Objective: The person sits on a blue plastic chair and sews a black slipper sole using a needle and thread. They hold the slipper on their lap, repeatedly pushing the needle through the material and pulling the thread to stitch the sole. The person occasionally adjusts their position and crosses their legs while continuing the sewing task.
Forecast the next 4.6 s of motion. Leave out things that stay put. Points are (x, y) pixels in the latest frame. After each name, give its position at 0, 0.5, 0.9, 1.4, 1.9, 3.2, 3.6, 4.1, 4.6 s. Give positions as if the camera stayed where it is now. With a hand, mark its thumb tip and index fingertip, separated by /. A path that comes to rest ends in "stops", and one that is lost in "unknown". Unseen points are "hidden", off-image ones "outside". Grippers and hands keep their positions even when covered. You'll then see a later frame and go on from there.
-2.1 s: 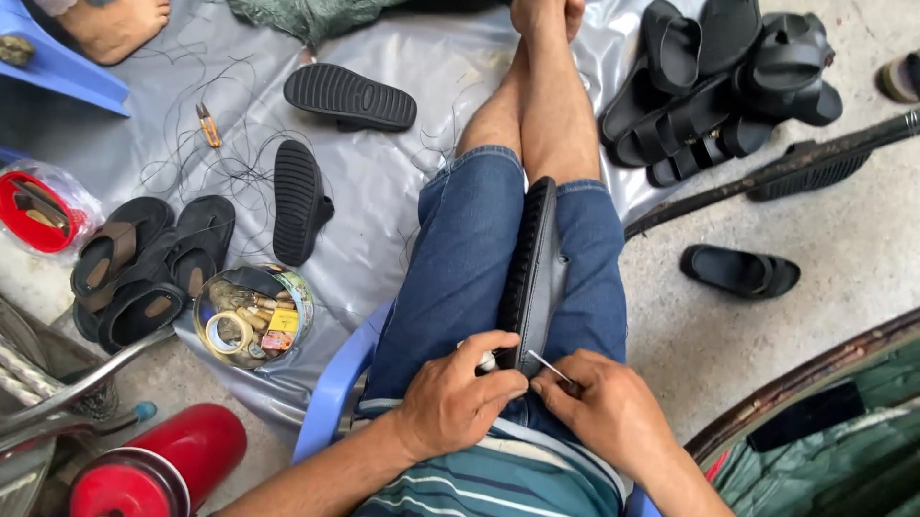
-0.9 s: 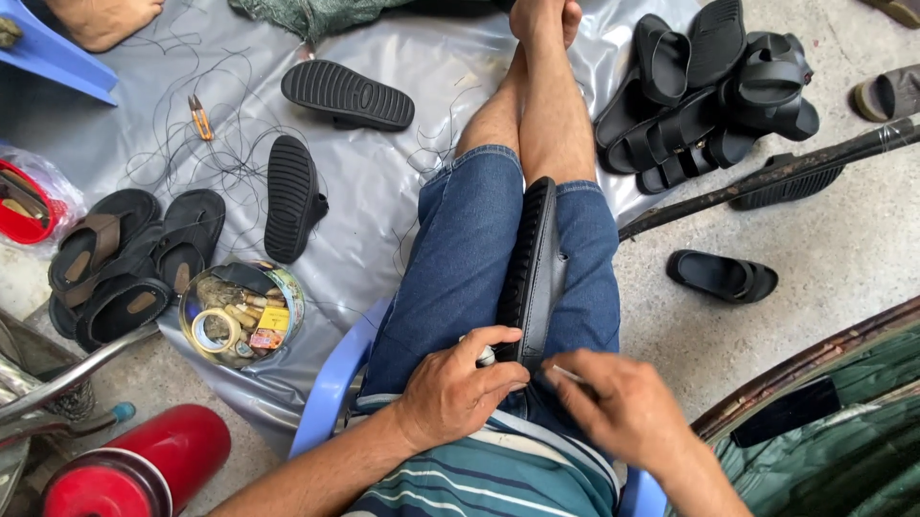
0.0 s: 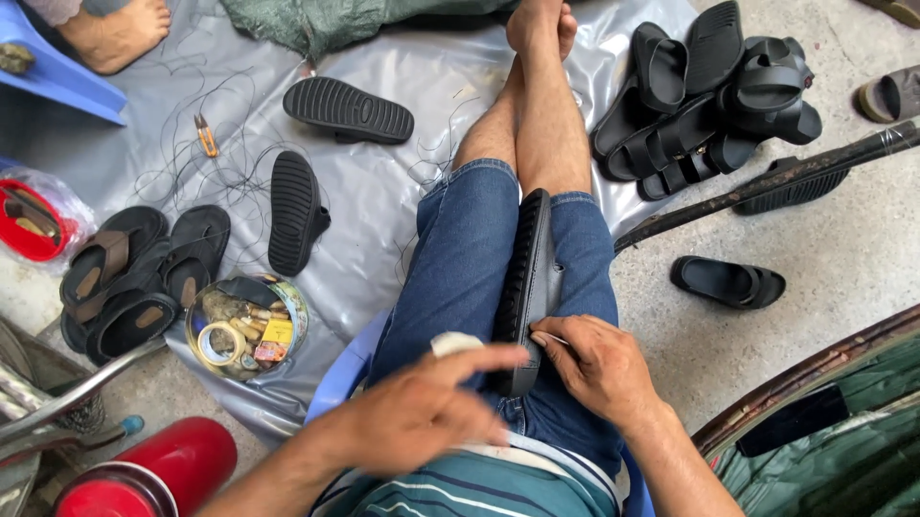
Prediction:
stitching awl needle: (555, 339) (538, 348) (555, 385) (542, 363) (542, 368) (538, 354) (540, 353) (531, 368) (526, 371)
left hand: (474, 427)/(489, 440) (489, 379)/(508, 358) (420, 370)/(444, 365) (510, 392)/(505, 354) (516, 396)/(507, 358) (511, 388)/(509, 356) (512, 389)/(511, 363) (505, 399)/(509, 379) (498, 401)/(505, 384)
right hand: (542, 338)/(542, 328) (531, 342)/(531, 338) (551, 404)/(552, 380) (589, 390)/(545, 361) (597, 396)/(545, 365) (572, 372)/(542, 349) (563, 377)/(535, 354) (547, 382)/(537, 367) (545, 385)/(532, 369)

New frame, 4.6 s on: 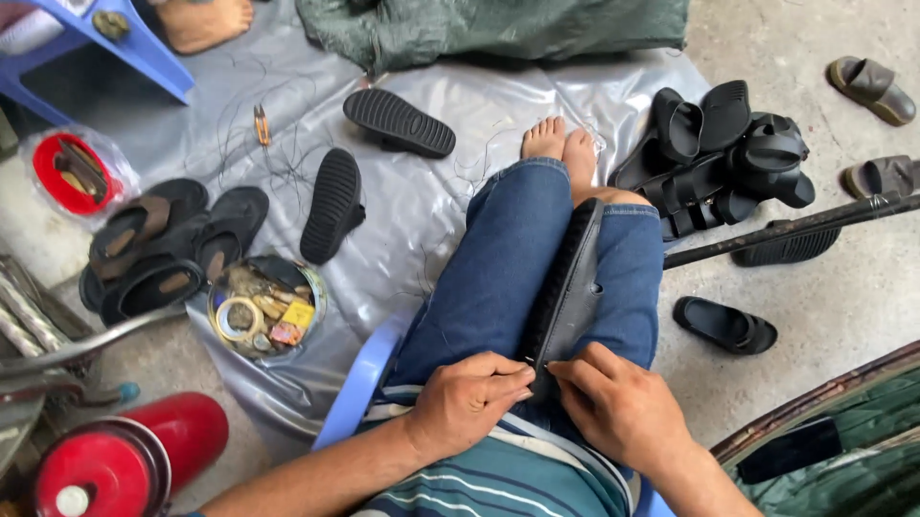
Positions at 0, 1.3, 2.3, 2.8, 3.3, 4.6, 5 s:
stitching awl needle: (551, 368) hidden (577, 387) (595, 373) (590, 339) (567, 358) (568, 356)
left hand: (522, 392)/(531, 375) (515, 372)/(553, 351) (525, 400)/(536, 395) (513, 369)/(533, 332) (502, 487)/(511, 470) (534, 384)/(533, 358) (535, 383)/(533, 357)
right hand: (567, 384)/(557, 366) (653, 437)/(609, 378) (575, 409)/(572, 404) (595, 391)/(604, 350) (581, 345)/(582, 341) (608, 391)/(564, 355) (611, 389)/(569, 356)

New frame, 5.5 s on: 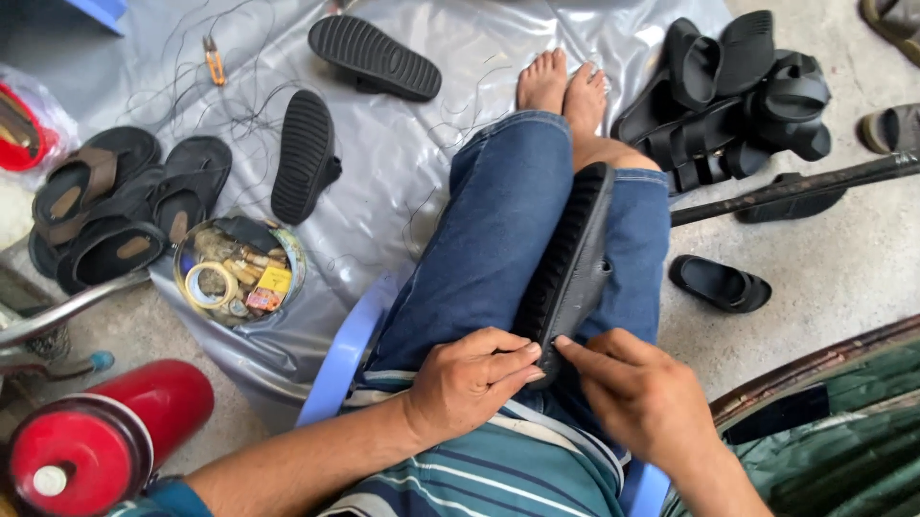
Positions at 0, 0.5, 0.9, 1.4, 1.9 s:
left hand: (532, 376)/(536, 356) (532, 374)/(537, 353) (482, 376)/(492, 372) (514, 369)/(553, 337) (553, 384)/(569, 336)
right hand: (591, 380)/(561, 347) (577, 361)/(564, 340) (575, 371)/(559, 343) (580, 385)/(560, 347) (653, 410)/(608, 354)

